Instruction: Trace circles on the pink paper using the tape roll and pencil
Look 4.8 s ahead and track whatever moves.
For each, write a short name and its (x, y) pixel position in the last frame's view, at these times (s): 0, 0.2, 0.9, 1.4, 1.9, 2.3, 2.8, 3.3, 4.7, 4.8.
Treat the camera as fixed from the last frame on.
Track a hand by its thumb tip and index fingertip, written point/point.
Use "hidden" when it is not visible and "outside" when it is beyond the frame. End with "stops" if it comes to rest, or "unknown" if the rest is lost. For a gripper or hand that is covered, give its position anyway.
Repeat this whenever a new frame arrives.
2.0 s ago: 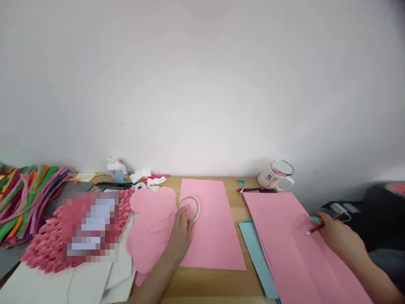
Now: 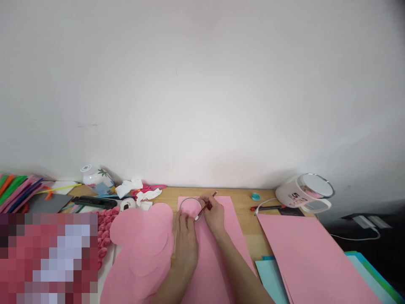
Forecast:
red pencil with white eraser: (206, 206) (207, 206) (206, 206) (224, 205) (218, 194) (207, 188) (206, 187) (214, 192) (222, 212) (223, 215)
left hand: (190, 229)/(195, 218) (188, 231)/(195, 219) (191, 235)/(195, 216) (194, 220)/(203, 204) (191, 217)/(199, 206) (193, 217)/(200, 204) (193, 214)/(197, 206) (193, 214)/(198, 206) stops
right hand: (202, 200)/(199, 200) (202, 200)/(201, 199) (203, 200)/(200, 200) (219, 194)/(212, 192) (212, 194)/(209, 194) (203, 189)/(204, 186) (202, 189)/(204, 184) (209, 192)/(211, 188) (216, 210)/(214, 209) (216, 214)/(213, 212)

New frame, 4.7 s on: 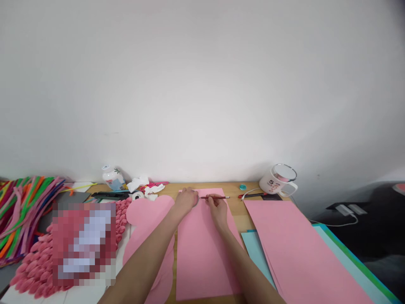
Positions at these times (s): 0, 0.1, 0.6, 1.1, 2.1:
red pencil with white eraser: (215, 198) (215, 200) (203, 219) (196, 221) (207, 219)
right hand: (209, 197)/(208, 197) (210, 199)/(208, 199) (200, 214)/(199, 213) (189, 216)/(188, 216) (200, 215)/(198, 215)

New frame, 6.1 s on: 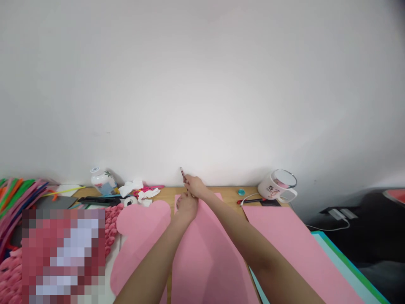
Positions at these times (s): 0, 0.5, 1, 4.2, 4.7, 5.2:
thin white tape roll: (187, 203) (186, 203) (187, 203) (211, 202) stops
red pencil with white eraser: (185, 180) (202, 183) (230, 213) hidden hidden (223, 184)
left hand: (189, 205)/(194, 200) (191, 201)/(193, 201) (186, 215)/(189, 216) (214, 211)/(219, 204) (208, 213)/(219, 204) (208, 213)/(216, 207)
right hand: (187, 185)/(183, 184) (201, 189)/(199, 189) (224, 211)/(226, 215) unknown

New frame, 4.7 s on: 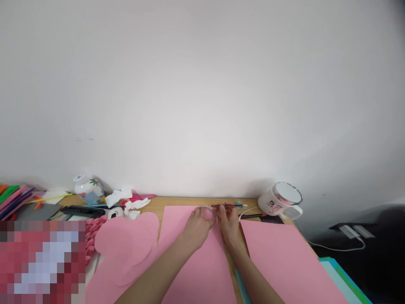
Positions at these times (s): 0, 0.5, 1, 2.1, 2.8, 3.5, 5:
red pencil with white eraser: hidden (219, 197) (218, 196) (237, 241) (227, 242) (209, 260) (197, 252)

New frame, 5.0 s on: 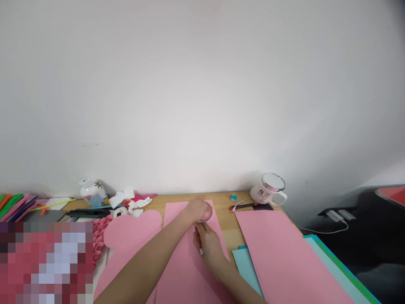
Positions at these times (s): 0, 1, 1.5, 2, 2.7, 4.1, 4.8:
thin white tape roll: (202, 211) (204, 211) hidden hidden hidden (186, 218) (177, 249)
red pencil with white eraser: (198, 239) (208, 187) (184, 198) (187, 193) (203, 187) (222, 294) (196, 249)
left hand: (199, 217)/(207, 214) (207, 218)/(211, 214) unknown
right hand: (199, 233)/(193, 236) (203, 190)/(203, 190) (188, 205)/(185, 207) (189, 198)/(186, 199) (203, 190)/(200, 189) (213, 284)/(204, 277) (186, 252)/(187, 241)

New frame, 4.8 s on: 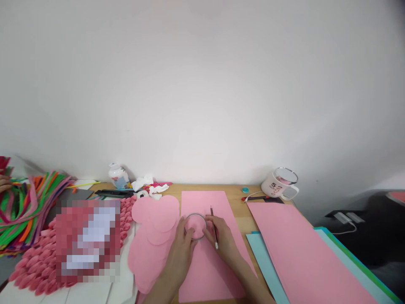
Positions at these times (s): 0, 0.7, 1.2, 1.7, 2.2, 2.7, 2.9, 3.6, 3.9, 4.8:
red pencil with white eraser: (214, 227) (212, 230) (222, 213) (206, 196) (205, 197) (203, 197) (201, 197) (186, 198) (185, 198) (199, 194)
left hand: (192, 239)/(196, 232) (186, 238)/(189, 223) (191, 239)/(196, 222) (197, 234)/(206, 221) (195, 233)/(204, 220) (196, 233)/(203, 219) (197, 233)/(204, 221) (196, 232)/(203, 222) (197, 232)/(203, 222) (196, 229)/(205, 220)
right hand: (205, 228)/(205, 220) (204, 236)/(203, 224) (215, 210)/(212, 206) (202, 194)/(197, 200) (201, 196)/(198, 201) (200, 196)/(197, 202) (198, 196)/(198, 196) (185, 200)/(182, 195) (183, 200)/(180, 195) (197, 195)/(195, 191)

